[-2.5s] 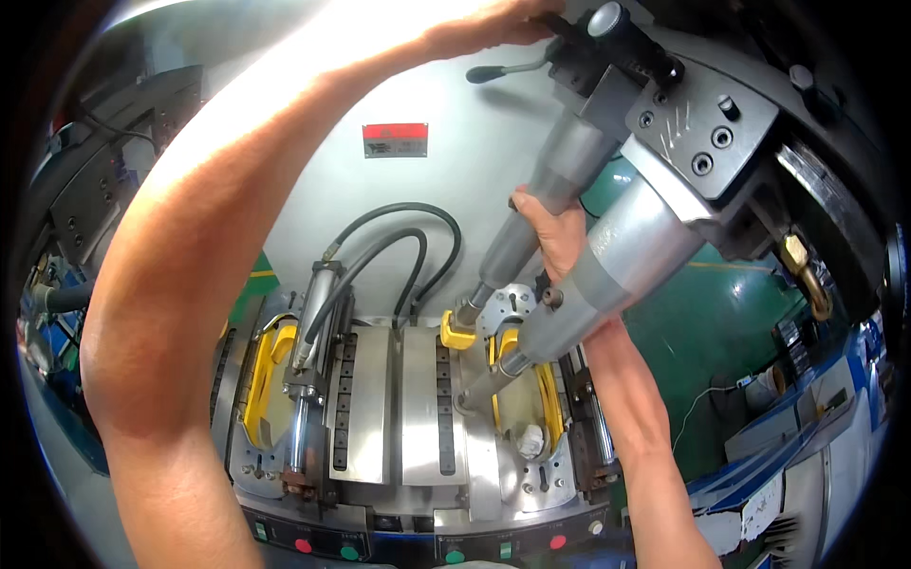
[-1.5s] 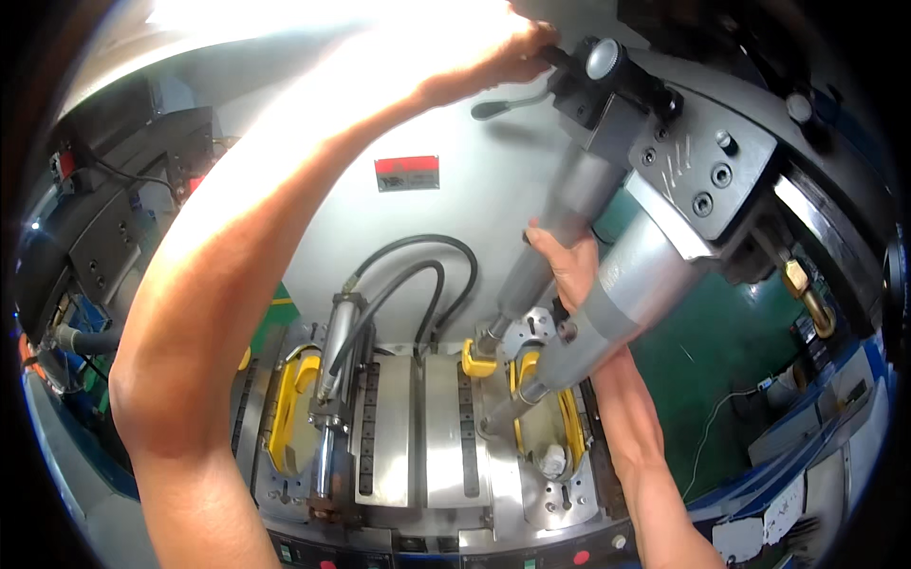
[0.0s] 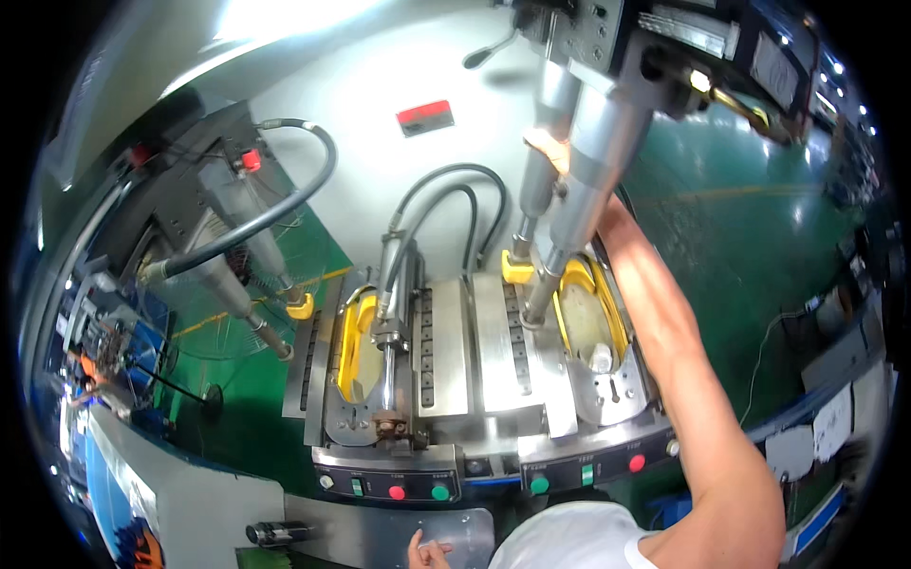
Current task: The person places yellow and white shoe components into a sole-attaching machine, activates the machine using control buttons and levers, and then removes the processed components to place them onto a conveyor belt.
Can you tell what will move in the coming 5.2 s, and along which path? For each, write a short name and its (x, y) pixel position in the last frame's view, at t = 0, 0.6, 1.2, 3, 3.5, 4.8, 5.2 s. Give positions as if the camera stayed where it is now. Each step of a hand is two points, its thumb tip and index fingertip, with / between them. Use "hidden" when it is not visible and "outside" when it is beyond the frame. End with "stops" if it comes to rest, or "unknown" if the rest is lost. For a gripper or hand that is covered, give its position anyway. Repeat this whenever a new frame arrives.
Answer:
left hand: (433, 539)/(422, 528) (474, 521)/(469, 505) (558, 469)/(553, 468) outside outside (245, 428)/(240, 423) (270, 433)/(262, 430)
right hand: (532, 131)/(538, 126) (764, 309)/(754, 302) (686, 382)/(681, 385) (647, 499)/(651, 496) (600, 505)/(615, 506) (257, 222)/(262, 205) (249, 221)/(260, 218)

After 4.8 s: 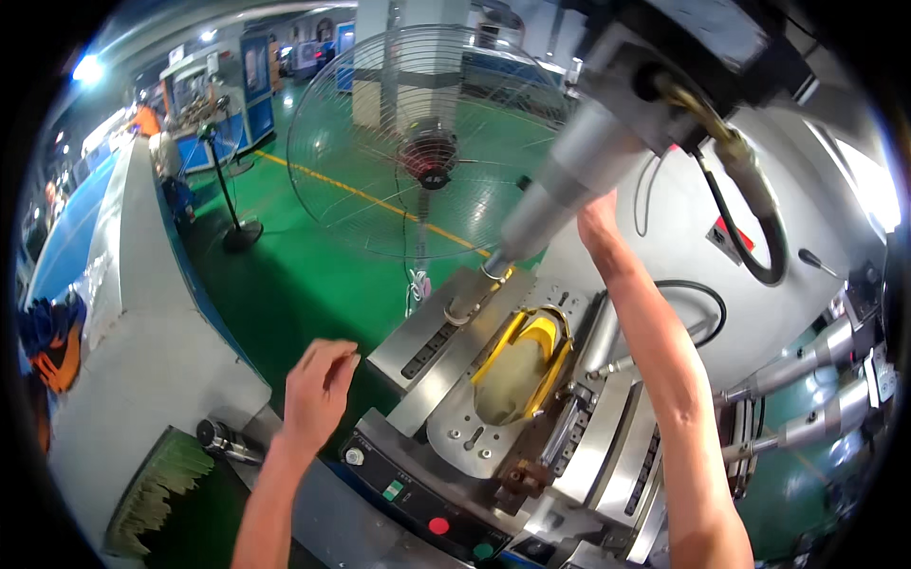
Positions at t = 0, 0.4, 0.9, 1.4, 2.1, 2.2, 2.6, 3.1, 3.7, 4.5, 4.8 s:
left hand: (351, 366)/(349, 355) (360, 382)/(354, 373) (451, 142)/(463, 126) (452, 81)/(468, 69) (500, 29)/(513, 15) (506, 24)/(517, 9) (493, 24)/(506, 4) (504, 22)/outside (521, 37)/(534, 12) outside/(328, 549) outside
right hand: (570, 166)/(578, 155) (571, 158)/(572, 165) (577, 170)/(580, 163) (536, 159)/(549, 150) (565, 154)/(571, 143) (566, 147)/(568, 143) (560, 145)/(563, 143) (560, 148)/(565, 148) (559, 154)/(569, 155) (569, 154)/(571, 147) (570, 152)/(576, 147)

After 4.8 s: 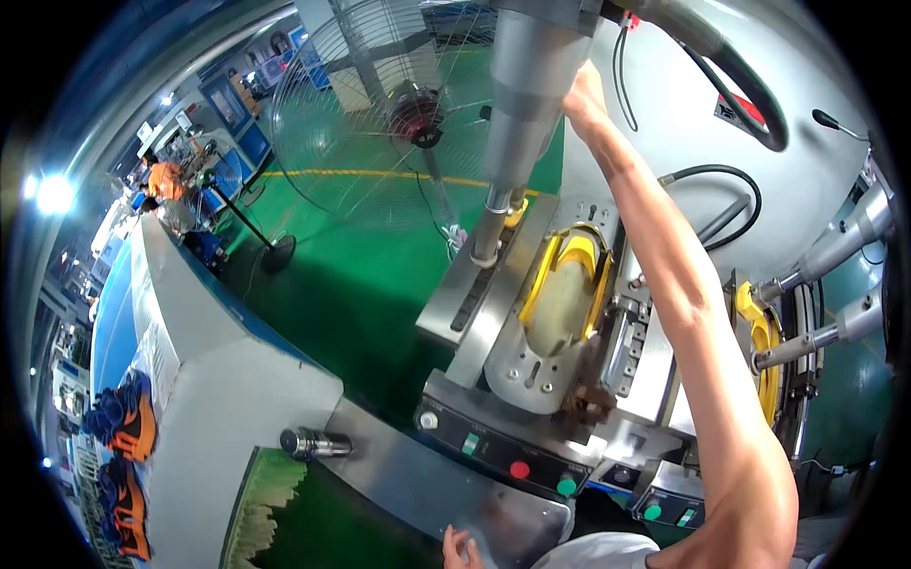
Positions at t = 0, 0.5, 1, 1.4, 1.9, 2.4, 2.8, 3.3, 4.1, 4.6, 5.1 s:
left hand: (471, 542)/(451, 529) (482, 557)/(459, 543) (526, 565)/(526, 559) outside (724, 540)/(718, 549) (756, 495)/(755, 501) (823, 430)/(820, 435) (831, 349)/(830, 352) (754, 208)/(751, 208) (678, 164)/(675, 165) (608, 167)/(608, 172)
right hand: (531, 66)/(537, 59) (597, 111)/(591, 93) (712, 517)/(697, 521) (749, 546)/(741, 546) (744, 503)/(736, 505) (760, 494)/(756, 500) (772, 421)/(770, 428) (809, 411)/(810, 419) (783, 243)/(785, 248) (712, 177)/(715, 178) (607, 143)/(610, 142)

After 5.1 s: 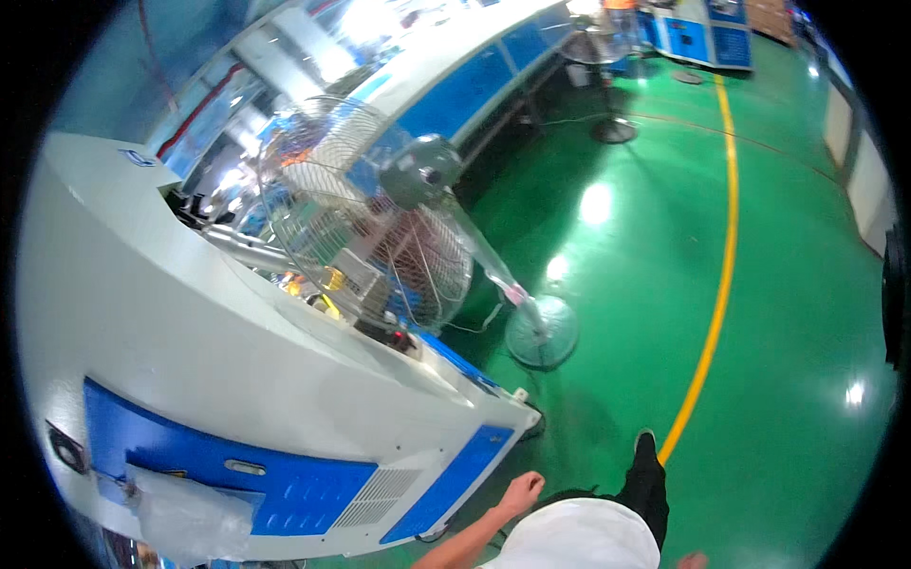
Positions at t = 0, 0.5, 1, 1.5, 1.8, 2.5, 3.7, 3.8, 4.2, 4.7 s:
left hand: (544, 482)/(543, 481) (552, 422)/(550, 426) (564, 323)/(564, 329) (597, 297)/(598, 304) (609, 300)/(614, 307) (587, 240)/(592, 252) (656, 266)/(661, 285) (679, 282)/(682, 295) (680, 332)/(681, 337) (732, 465)/(734, 459)
right hand: (696, 541)/(692, 546) (701, 280)/(704, 288) (635, 243)/(632, 243) (602, 210)/(605, 213) (584, 211)/(587, 215) (537, 212)/(540, 210) (570, 224)/(571, 219) (580, 232)/(583, 225) (611, 298)/(611, 294) (569, 452)/(575, 442)

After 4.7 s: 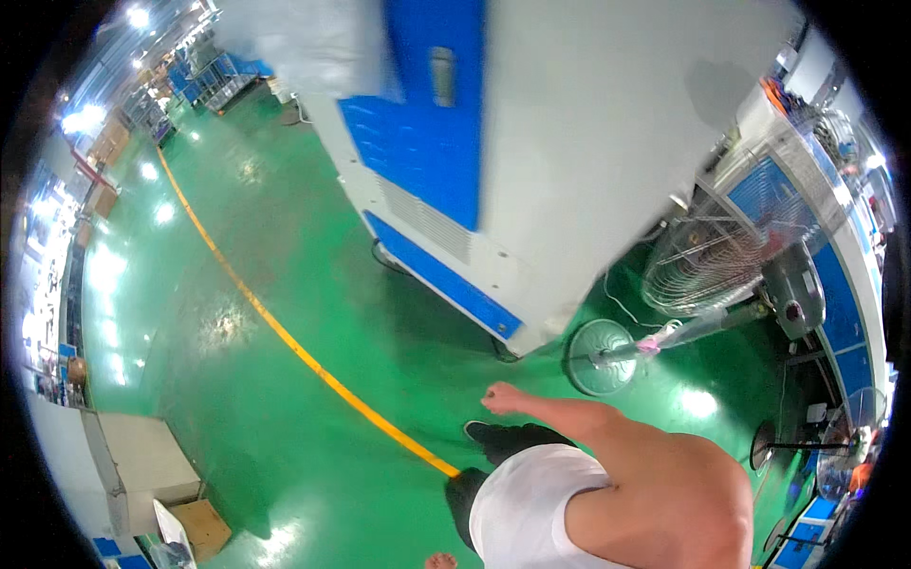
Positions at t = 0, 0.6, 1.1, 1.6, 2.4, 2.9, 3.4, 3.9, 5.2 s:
left hand: (439, 550)/(443, 550) (265, 391)/(265, 392) (236, 296)/(238, 298) (243, 214)/(240, 221) (405, 31)/(407, 33) (515, 8)/(517, 11) (538, 63)/(535, 64) (560, 73)/(561, 74) (712, 118)/(718, 122)
right hand: (486, 404)/(495, 409) (463, 379)/(464, 381) (354, 281)/(356, 284) (338, 159)/(334, 164) (407, 41)/(408, 43) (461, 18)/(461, 18) (486, 21)/(479, 21) (539, 31)/(529, 26) (555, 65)/(547, 63)

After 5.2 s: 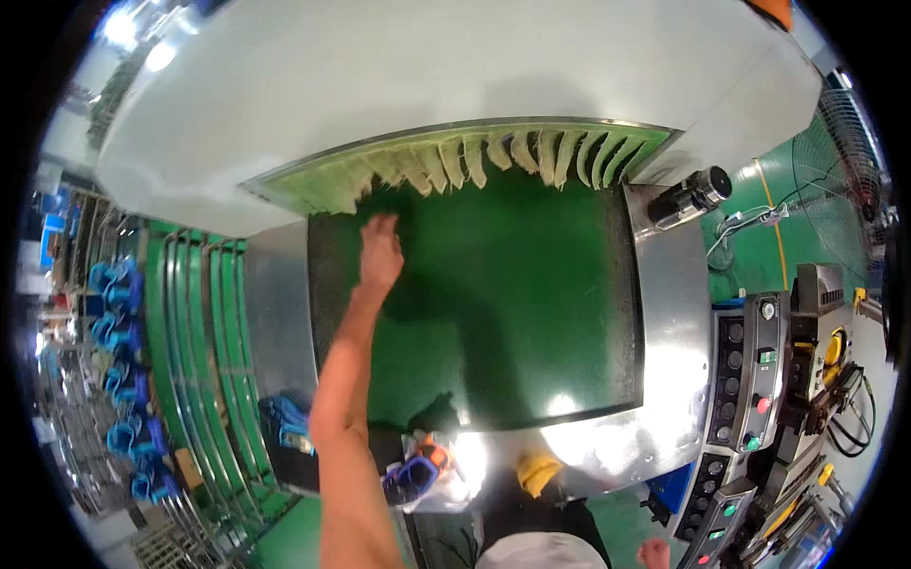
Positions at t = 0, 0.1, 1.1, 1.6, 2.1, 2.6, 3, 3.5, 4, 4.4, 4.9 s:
white and lavender sneaker: hidden hidden (467, 282) (610, 380) (745, 547) (778, 547) (771, 510) (779, 508) stops
crumpled white cloth: hidden hidden hidden hidden (762, 525) (762, 525) (762, 525) (762, 525) (747, 516) (789, 541) (722, 488)
left hand: (391, 238)/(393, 217) (370, 185)/(365, 165) (465, 292)/(457, 267) (587, 402)/(620, 379) (739, 552)/(758, 553) (739, 518)/(755, 510) (730, 494)/(742, 483) (706, 477)/(717, 463) (677, 476)/(686, 462) (684, 470)/(692, 457) (642, 498)/(649, 483)
right hand: (648, 541)/(645, 548) (640, 551)/(636, 560) (623, 541)/(621, 543) (654, 518)/(669, 499) (734, 559)/(745, 547) (780, 552)/(774, 552) (776, 511)/(774, 515) (772, 519)/(773, 522) (746, 516)/(744, 515) (783, 546)/(783, 542) (722, 497)/(723, 486)

